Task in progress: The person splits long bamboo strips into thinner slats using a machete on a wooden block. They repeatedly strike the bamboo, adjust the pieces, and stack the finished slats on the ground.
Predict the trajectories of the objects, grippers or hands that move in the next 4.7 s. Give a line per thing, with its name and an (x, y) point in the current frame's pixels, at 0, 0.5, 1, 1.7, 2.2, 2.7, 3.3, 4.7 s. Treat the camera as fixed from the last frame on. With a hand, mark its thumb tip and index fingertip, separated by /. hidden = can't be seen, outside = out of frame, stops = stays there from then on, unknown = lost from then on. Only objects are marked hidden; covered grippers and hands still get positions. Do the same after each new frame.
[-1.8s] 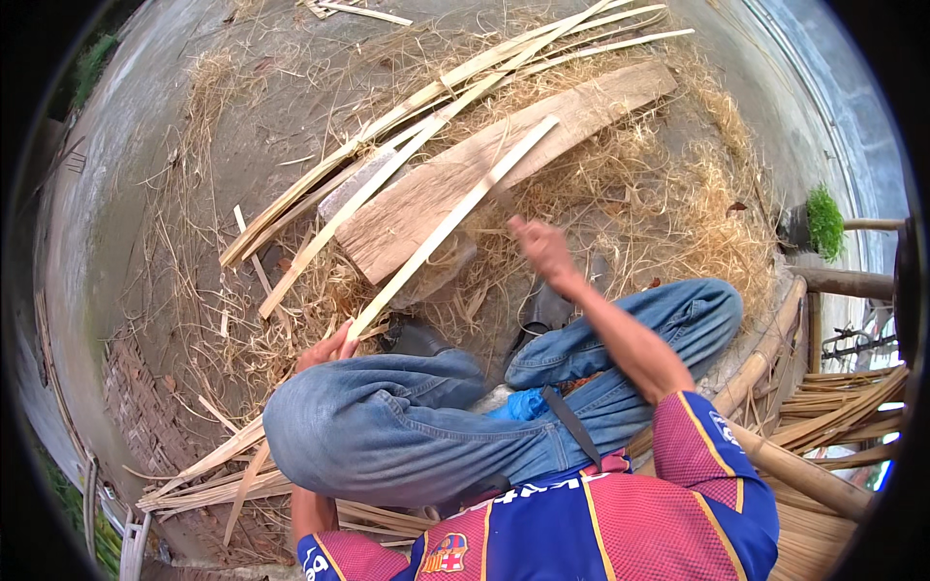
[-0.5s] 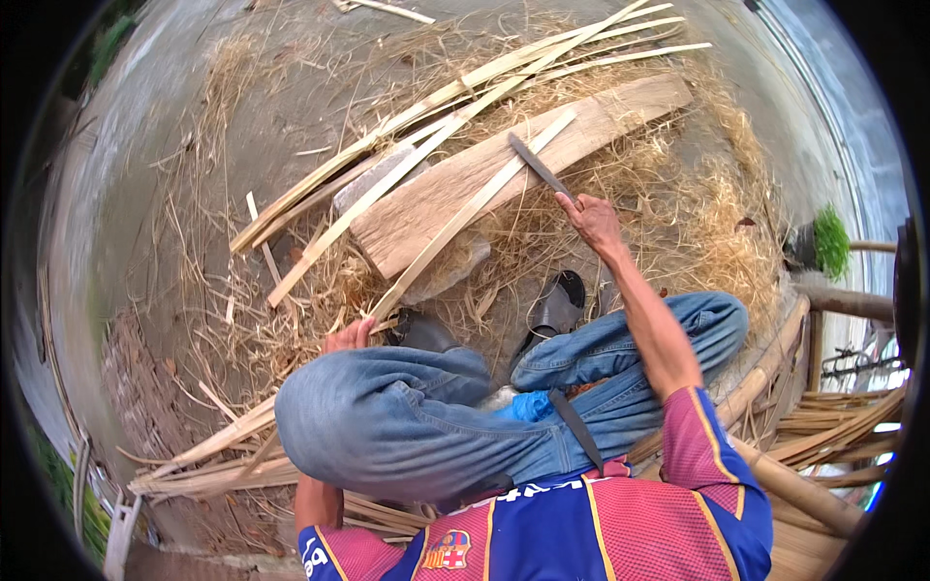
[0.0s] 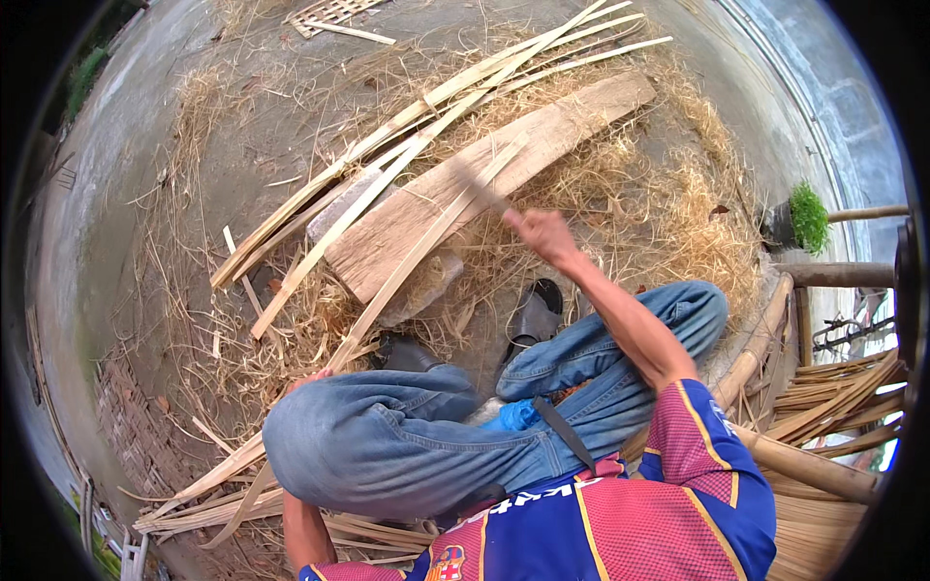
machete: (491, 199) (560, 184) (461, 246) (484, 229) (507, 197) (437, 291) (569, 182) (438, 305)
left hand: (323, 409)/(320, 394) (299, 410)/(297, 402) (368, 316)/(364, 332) (364, 328)/(359, 358) (351, 343)/(352, 356) (362, 330)/(359, 314) (354, 339)/(349, 323) (354, 345)/(343, 327)
right hand: (508, 215)/(536, 240) (551, 204)/(562, 234) (479, 263)/(508, 282) (499, 244)/(526, 256) (517, 219)/(535, 248) (451, 307)/(477, 314) (562, 205)/(572, 238) (455, 320)/(479, 319)

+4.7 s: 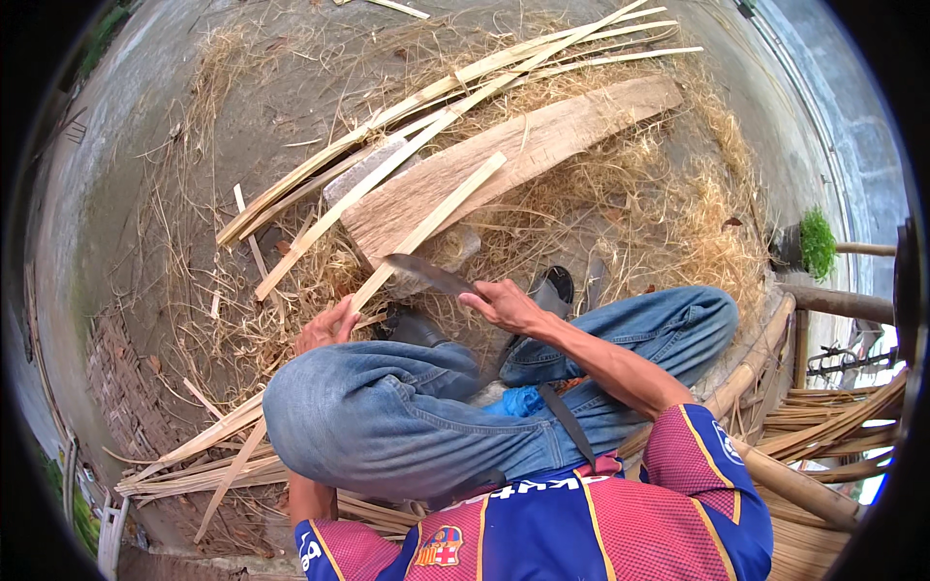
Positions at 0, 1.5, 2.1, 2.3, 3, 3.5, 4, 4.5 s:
machete: (448, 283) (467, 247) (473, 240) (484, 238) (523, 188) (502, 206) (506, 211) (488, 223)
long pale bamboo strip: (371, 288) (373, 273) (385, 260) (392, 256) (425, 251) (435, 235) (431, 237) (426, 237)
left hand: (358, 317)/(347, 298) (322, 353)/(310, 334) (345, 324)/(327, 299) (346, 320)/(329, 294) (366, 317)/(360, 328) (384, 295)/(378, 327) (374, 309)/(368, 339) (375, 309)/(363, 330)
right hand: (463, 299)/(487, 301) (471, 265)/(478, 284) (472, 260)/(471, 283) (467, 269)/(471, 289) (528, 216)/(552, 218) (510, 232)/(531, 249) (520, 228)/(546, 248) (500, 246)/(527, 264)

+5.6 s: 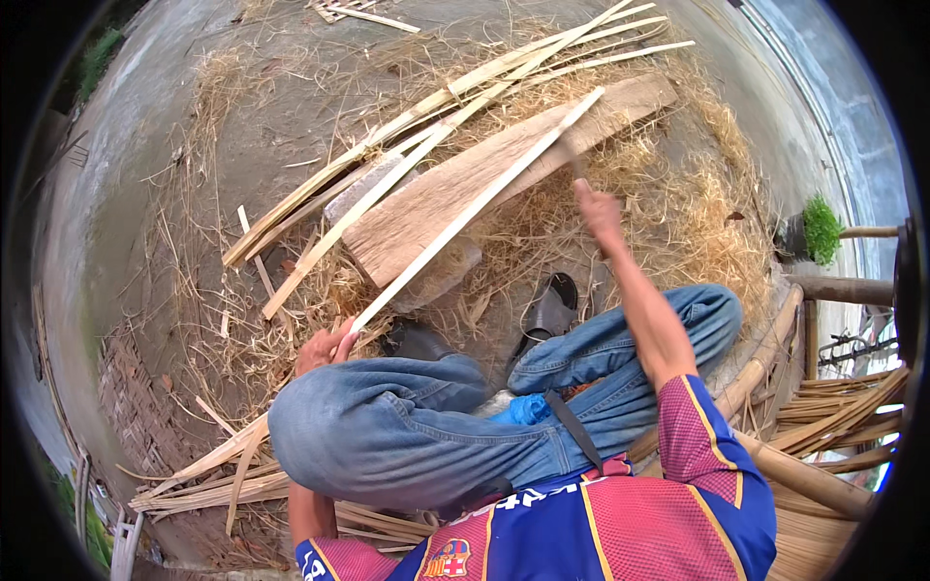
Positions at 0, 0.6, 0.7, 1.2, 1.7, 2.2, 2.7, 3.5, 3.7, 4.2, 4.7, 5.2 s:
machete: (575, 166) (616, 172) (616, 172) (616, 172) (616, 172) (616, 172) (616, 172) (616, 172) (616, 172) (613, 181) (604, 179) (686, 263)
long pale bamboo strip: (426, 256) (222, 366) (217, 401) (244, 446) (238, 431) stops
long bamboo strip with dark back: (403, 167) (403, 167) (403, 167) (403, 167) (403, 167) (403, 167) (403, 167) (438, 141) (447, 132) (452, 83) (480, 70) (460, 43)
short bamboo offcut: hidden (287, 462) (287, 462) (287, 462) (287, 462) (294, 455) (279, 427) (262, 385) hidden hidden hidden hidden
left hand: (359, 335)/(355, 318) (149, 479)/(130, 455) (149, 487)/(137, 479) (350, 384)/(367, 381) (306, 450)/(311, 445) (306, 445)/(304, 458) (288, 421)/(285, 423) (307, 269)/(289, 253) (323, 262)/(304, 271) (291, 184)/(278, 212) (399, 110)/(370, 125) (366, 116)/(340, 124)
right hand: (567, 202)/(576, 227) (472, 178)/(462, 168) (438, 219)/(430, 213) (402, 350)/(396, 344) (414, 305)/(418, 303) (434, 275)/(443, 277) (490, 244)/(491, 249) (593, 218)/(610, 214) (610, 206)/(626, 208) (605, 214)/(618, 215) (592, 201)/(584, 214) (675, 269)/(670, 273)

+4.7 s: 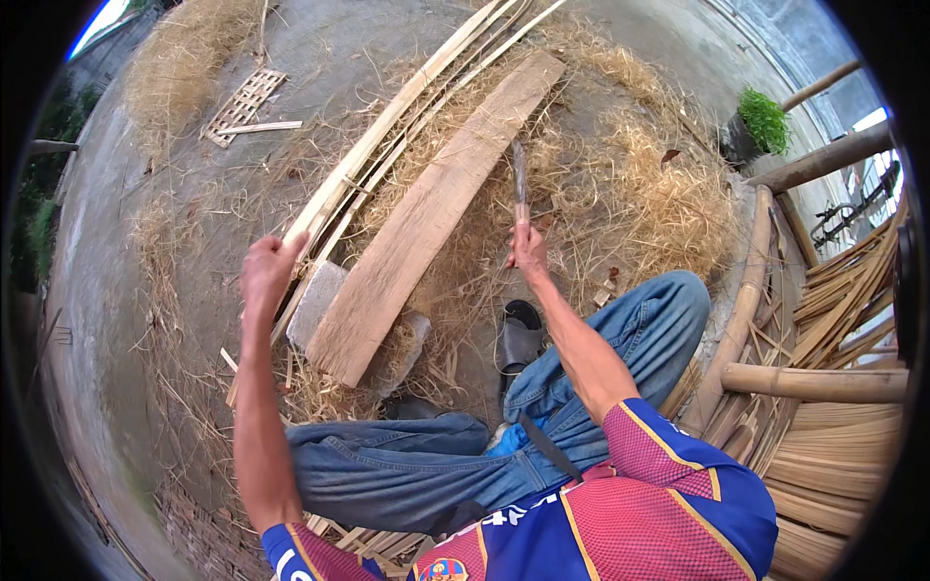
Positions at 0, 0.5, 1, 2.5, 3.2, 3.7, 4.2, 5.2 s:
machete: (522, 196) (639, 233) (530, 231) (434, 295) (432, 220) (471, 208) (442, 239) (386, 398)
long bamboo strip with dark back: (366, 145) (324, 155) (371, 269) (388, 288) (390, 268) (409, 287) (389, 297) (385, 294)
left hand: (300, 238)/(284, 260) (270, 268)/(256, 279) (326, 374)/(324, 386) (346, 525)/(348, 531) (345, 546)/(354, 561) (350, 521)/(350, 533) (359, 441)/(359, 451) (374, 437)/(369, 435)
right hand: (519, 223)/(518, 236) (632, 242)/(629, 247) (525, 254)/(516, 265) (454, 285)/(483, 283) (446, 251)/(463, 260) (483, 230)/(496, 238) (459, 277)/(484, 283) (421, 367)/(441, 362)

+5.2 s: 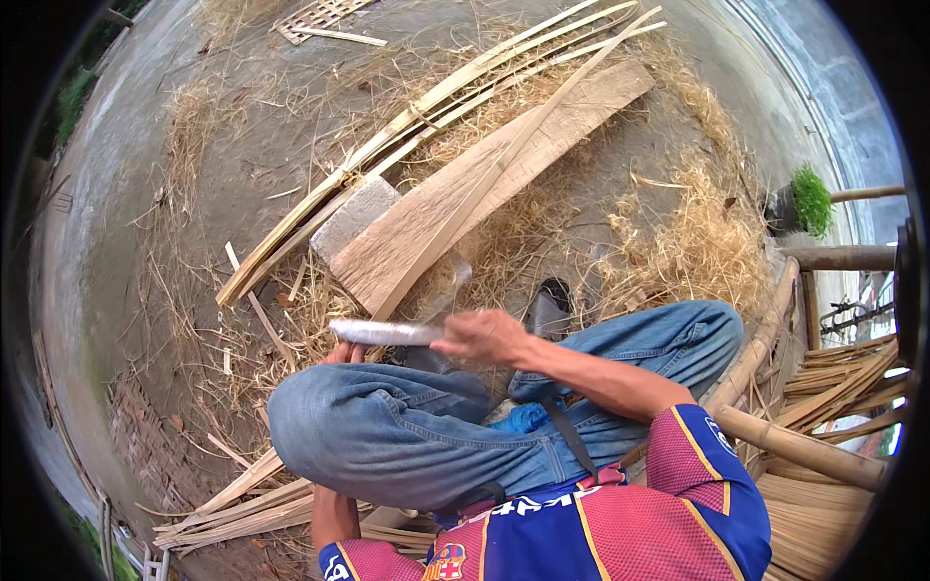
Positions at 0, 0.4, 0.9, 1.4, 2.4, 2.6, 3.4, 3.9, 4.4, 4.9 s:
machete: (410, 336) (477, 242) (543, 153) (536, 224) (492, 285) (477, 287) (381, 348) (453, 239) (433, 280) (431, 274)
long bamboo strip with dark back: (458, 221) (464, 216) (456, 214) (502, 243) (583, 204) (583, 204) (459, 180) (464, 180) (462, 182) (455, 187)
left hand: (371, 378)/(365, 374) (330, 427)/(323, 418) (290, 467)/(294, 480) (373, 354)/(368, 343) (329, 295)/(329, 295) (338, 215)/(324, 233) (484, 175)/(474, 171) (508, 165)/(493, 165) stops
right hand: (456, 313)/(473, 315) (512, 236)/(530, 250) (565, 169)/(575, 193) (530, 244)/(528, 269) (496, 308)/(502, 331) (484, 320)/(497, 339) (450, 388)/(459, 386) (456, 292)/(455, 286) (440, 356)/(441, 331) (444, 326)/(442, 316)

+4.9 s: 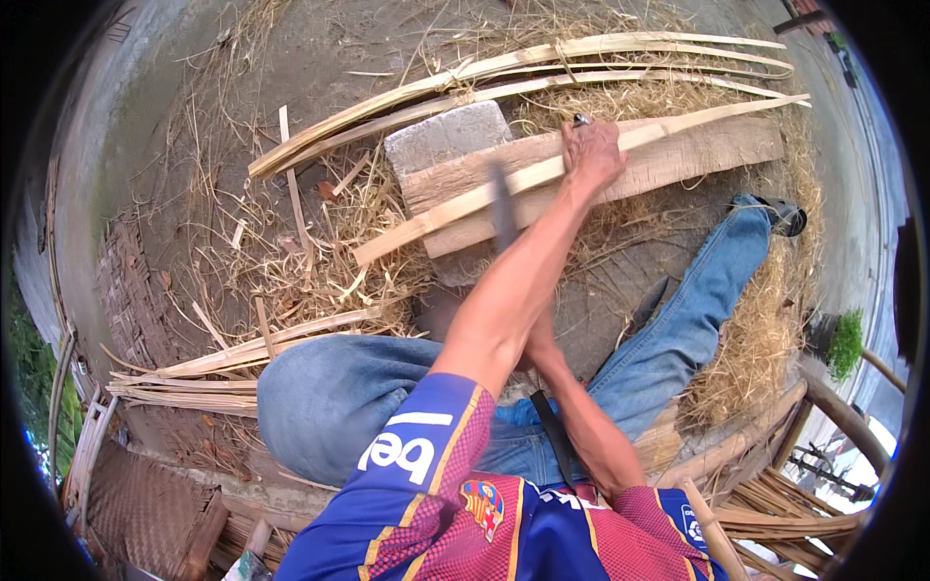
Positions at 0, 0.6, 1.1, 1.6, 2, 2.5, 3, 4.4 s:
machete: (506, 229) (530, 208) (448, 267) (447, 256) (555, 189) (521, 232) (411, 282) hidden
left hand: (630, 159)/(615, 153) (620, 152)/(611, 148) (615, 151)/(612, 148) (635, 147)/(618, 142) (628, 155)/(614, 159) (629, 156)/(617, 164) (627, 159)/(618, 162) (604, 138)/(595, 144)
right hand: (496, 292)/(497, 279) (488, 302)/(495, 280) (449, 323)/(454, 294) (456, 332)/(460, 294) (530, 271)/(531, 266) (470, 327)/(488, 289) (423, 344)/(434, 320) (439, 355)/(437, 323)

